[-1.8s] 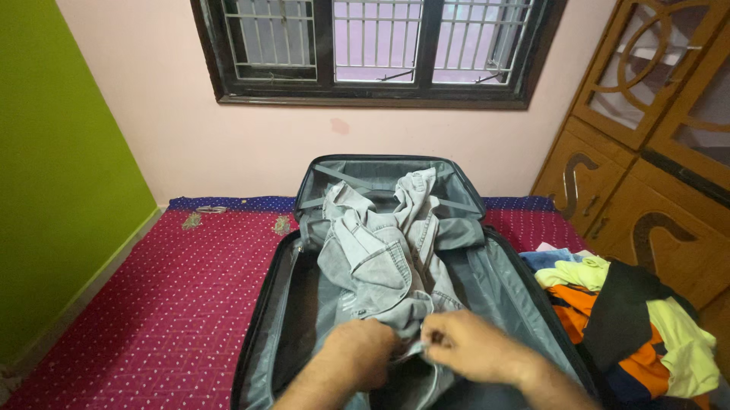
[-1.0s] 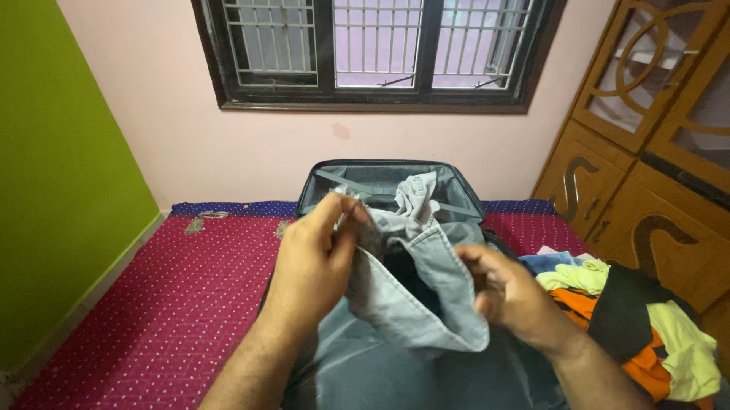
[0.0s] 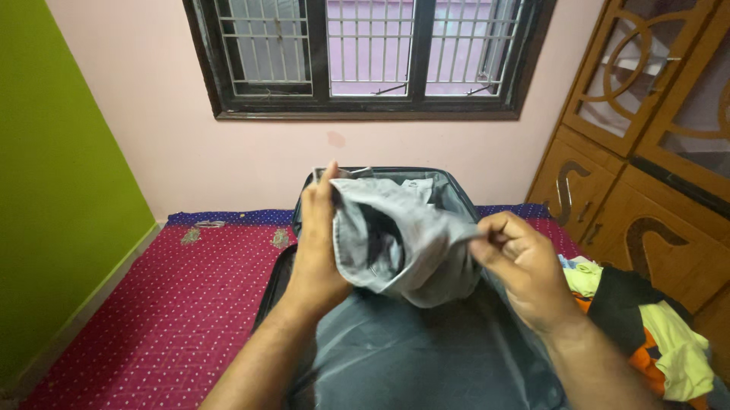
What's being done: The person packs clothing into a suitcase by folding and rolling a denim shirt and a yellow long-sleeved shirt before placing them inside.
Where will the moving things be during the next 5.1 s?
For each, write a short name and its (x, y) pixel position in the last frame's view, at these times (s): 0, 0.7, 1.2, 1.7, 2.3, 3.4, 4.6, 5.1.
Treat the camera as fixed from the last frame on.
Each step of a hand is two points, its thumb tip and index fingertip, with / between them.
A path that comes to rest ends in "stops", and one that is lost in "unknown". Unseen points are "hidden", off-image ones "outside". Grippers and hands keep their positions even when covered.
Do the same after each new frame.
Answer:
light grey denim shirt: (408, 239) (376, 225) (392, 221) (428, 192) (430, 187) (423, 177) (413, 130) (425, 198)
left hand: (384, 244)/(330, 164) (360, 178)/(292, 111) (345, 154)/(321, 135) (330, 160)/(314, 154) (344, 84)/(344, 67) (259, 74)/(269, 61) outside (269, 37)/(272, 24)
right hand: (476, 244)/(473, 237) (423, 284)/(423, 218) (497, 201)/(496, 187) (539, 92)/(548, 78) (542, 108)/(535, 114) (512, 168)/(512, 153) (633, 16)/(616, 13) (631, 30)/(614, 23)

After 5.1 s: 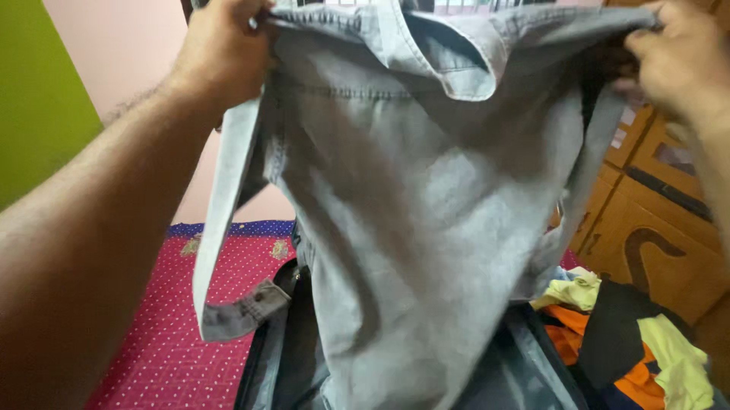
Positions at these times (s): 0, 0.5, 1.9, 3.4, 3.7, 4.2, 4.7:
light grey denim shirt: (422, 199) (415, 207) (418, 282) (435, 252) (441, 254) (410, 214) (404, 221)
left hand: (264, 35)/(266, 22) (254, 13)/outside (376, 170)/(373, 185) (429, 212)/(439, 171) (429, 203)/(443, 175) (322, 65)/(317, 39) (358, 76)/(344, 56)
right hand: (633, 27)/(616, 20) (627, 52)/(603, 58) (455, 141)/(460, 124) (486, 98)/(442, 107) (511, 87)/(464, 102) (518, 87)/(508, 67) (550, 115)/(534, 113)

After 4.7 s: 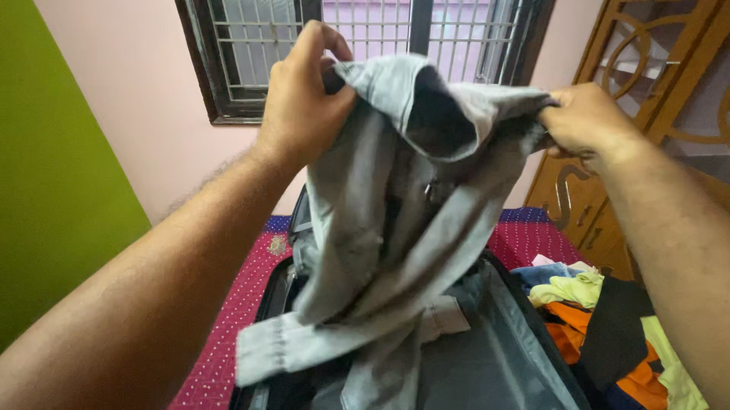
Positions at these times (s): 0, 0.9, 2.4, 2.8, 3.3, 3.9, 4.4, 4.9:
light grey denim shirt: (399, 222) (428, 248) (419, 246) (417, 245) (399, 175) (385, 165) (377, 215) (379, 269)
left hand: (353, 78)/(339, 58) (311, 218)/(301, 193) (282, 156)/(273, 148) (290, 159)/(297, 182) (298, 77)/(298, 62) (293, 124)/(292, 123) (282, 207)/(265, 202) (311, 324)/(273, 280)
right hand: (543, 117)/(528, 115) (542, 110)/(541, 118) (567, 139)/(574, 144) (513, 138)/(509, 148) (475, 101)/(471, 96) (491, 128)/(481, 121) (478, 200)/(488, 187) (485, 319)/(486, 285)

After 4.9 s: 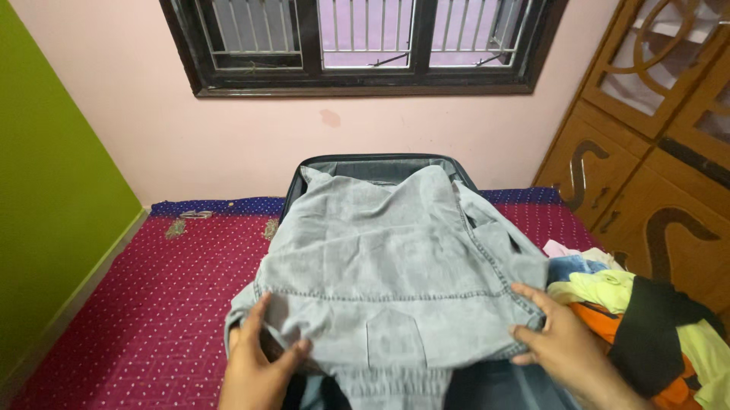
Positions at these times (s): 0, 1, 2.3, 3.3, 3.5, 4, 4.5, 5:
light grey denim shirt: (388, 273) (387, 294) (387, 298) (389, 311) (393, 308) (389, 305) (392, 299) (396, 299)
left hand: (310, 341)/(265, 290) (277, 383)/(281, 367) outside/(331, 397) outside/(330, 402) (283, 352)/(283, 323) (235, 368)/(260, 377) (250, 392)/(257, 380) (235, 384)/(217, 375)
right hand: (509, 329)/(510, 288) outside/(534, 363) outside/(476, 380) outside outside/(484, 404) (432, 377)/(420, 353) outside/(253, 385) outside/(237, 404)

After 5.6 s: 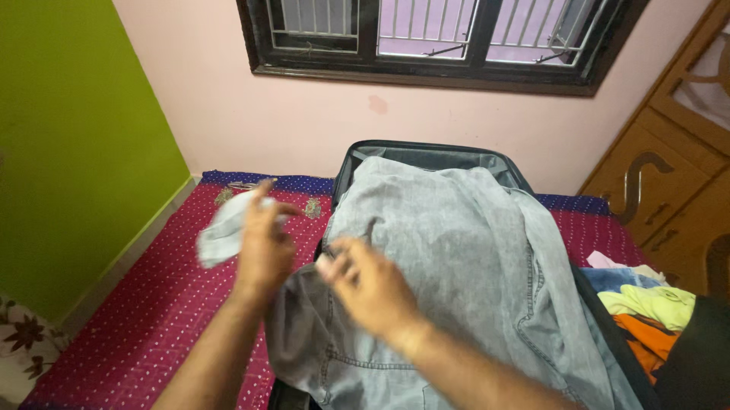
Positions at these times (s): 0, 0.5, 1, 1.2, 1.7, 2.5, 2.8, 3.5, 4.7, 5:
light grey denim shirt: (439, 285) (440, 274) (446, 268) (440, 263) (447, 262) (449, 254) (444, 258) (435, 241) (413, 234) (415, 235)
left hand: (281, 238)/(297, 211) (373, 305)/(375, 298) (383, 314)/(390, 305) (360, 314)/(365, 307) (330, 312)/(349, 278) (364, 362)/(357, 332) (369, 356)/(378, 322) (334, 281)/(321, 267) (333, 276)/(336, 262) (336, 284)/(336, 272)
right hand: (321, 267)/(331, 253) (361, 261)/(359, 230) (327, 270)/(323, 254) (328, 240)/(323, 232) (392, 208)/(386, 202) (351, 190)/(352, 182) (399, 184)/(404, 168) (385, 174)/(387, 156) (373, 172)/(377, 154) (375, 172)/(377, 156)

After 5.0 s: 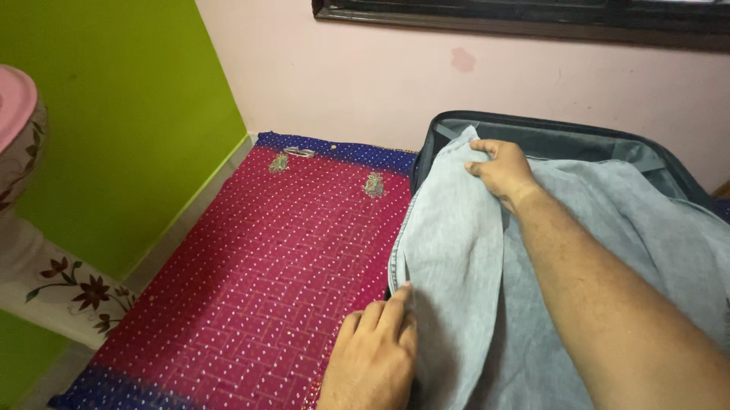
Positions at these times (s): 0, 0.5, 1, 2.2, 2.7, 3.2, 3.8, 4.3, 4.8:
light grey denim shirt: (536, 290) (558, 301) (579, 322) (574, 351) (556, 325) (550, 322) (566, 323) (549, 308) (556, 307)
left hand: (408, 339)/(407, 317) (412, 345)/(410, 312) outside/(514, 375) outside outside outside outside outside/(608, 373) outside/(680, 365)
right hand: (464, 169)/(468, 147) (498, 177)/(503, 162) (605, 198)/(607, 184) (710, 262)/(694, 236) (668, 246)/(666, 224) (656, 234)/(641, 218) outside (624, 198)/(619, 183) (647, 207)/(644, 188)

